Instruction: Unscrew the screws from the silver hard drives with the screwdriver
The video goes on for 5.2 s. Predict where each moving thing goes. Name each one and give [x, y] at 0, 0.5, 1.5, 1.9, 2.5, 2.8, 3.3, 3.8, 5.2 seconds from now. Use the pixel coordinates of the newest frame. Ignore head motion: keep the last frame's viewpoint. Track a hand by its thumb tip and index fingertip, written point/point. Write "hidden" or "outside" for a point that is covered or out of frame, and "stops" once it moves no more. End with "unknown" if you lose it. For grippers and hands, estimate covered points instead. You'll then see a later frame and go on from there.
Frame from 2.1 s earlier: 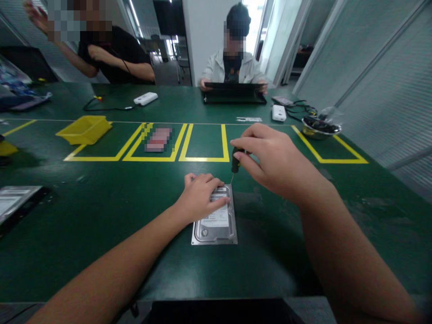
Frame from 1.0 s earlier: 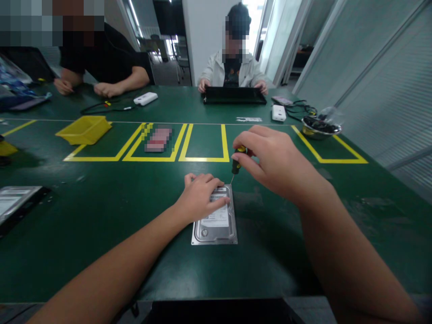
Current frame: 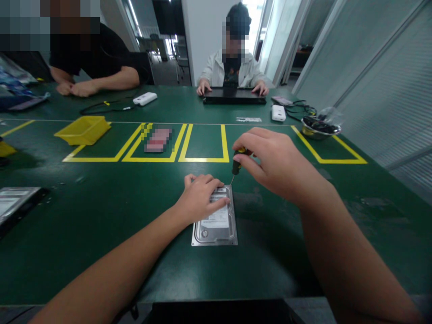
right hand: [239, 157]/[237, 156] [240, 156]/[235, 156] [238, 156]/[231, 153] [236, 155]/[234, 156] [243, 152]/[233, 149] [248, 152]/[230, 151] [244, 156]/[236, 157] [247, 154]/[230, 150] [233, 156]/[244, 151]

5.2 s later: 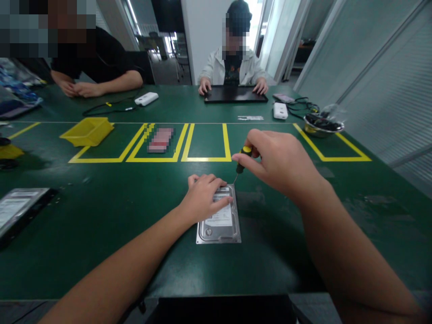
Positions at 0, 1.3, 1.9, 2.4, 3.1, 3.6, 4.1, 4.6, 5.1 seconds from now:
right hand: [236, 157]/[247, 151] [251, 153]/[238, 156] [251, 154]/[235, 150] [243, 155]/[235, 153] [242, 154]/[236, 152] [248, 155]/[239, 155] [247, 154]/[235, 148] [244, 155]/[234, 148] [244, 153]/[234, 147]

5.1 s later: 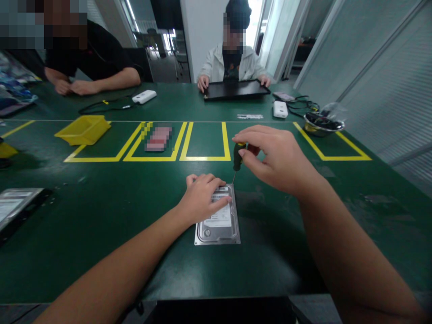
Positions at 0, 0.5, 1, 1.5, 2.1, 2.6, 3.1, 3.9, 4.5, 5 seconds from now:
right hand: [243, 152]/[233, 146] [235, 153]/[231, 146] [237, 152]/[232, 145] [242, 152]/[230, 145] [240, 153]/[232, 148] [231, 158]/[241, 152] [229, 156]/[242, 153] [247, 153]/[233, 147] [236, 153]/[238, 150] [241, 153]/[234, 150]

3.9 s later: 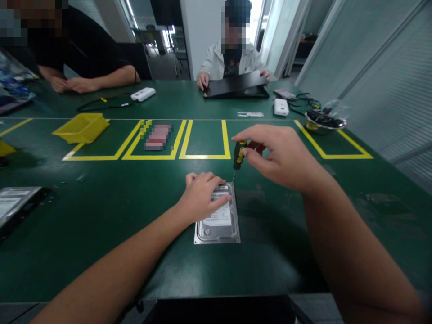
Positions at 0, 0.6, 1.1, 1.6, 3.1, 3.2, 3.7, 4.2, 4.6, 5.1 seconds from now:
right hand: [247, 151]/[232, 145] [236, 150]/[239, 148] [241, 150]/[234, 147] [236, 151]/[240, 147] [233, 160]/[239, 152] [231, 160]/[241, 152] [234, 155]/[229, 151] [237, 154]/[230, 144] [243, 151]/[231, 143] [234, 153]/[238, 147]

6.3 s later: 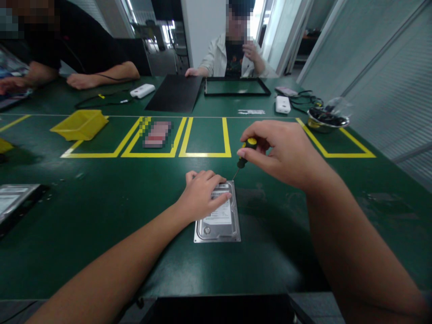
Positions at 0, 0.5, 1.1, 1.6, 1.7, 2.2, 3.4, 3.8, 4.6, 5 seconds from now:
right hand: [243, 153]/[243, 148] [243, 153]/[245, 148] [244, 152]/[246, 149] [243, 153]/[245, 149] [243, 153]/[246, 149] [242, 154]/[245, 149] [240, 150]/[236, 146] stops

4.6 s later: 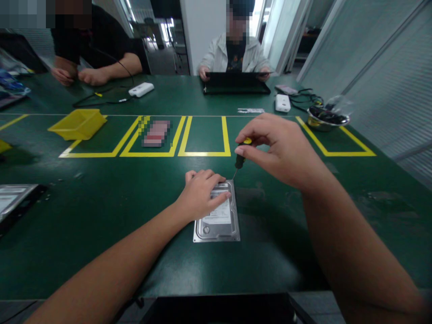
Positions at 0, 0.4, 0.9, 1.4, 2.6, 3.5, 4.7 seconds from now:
right hand: [241, 149]/[237, 146] [249, 149]/[237, 146] [248, 153]/[231, 146] [243, 146]/[227, 136] [237, 148]/[233, 143] [236, 147]/[243, 144] [251, 150]/[237, 148]

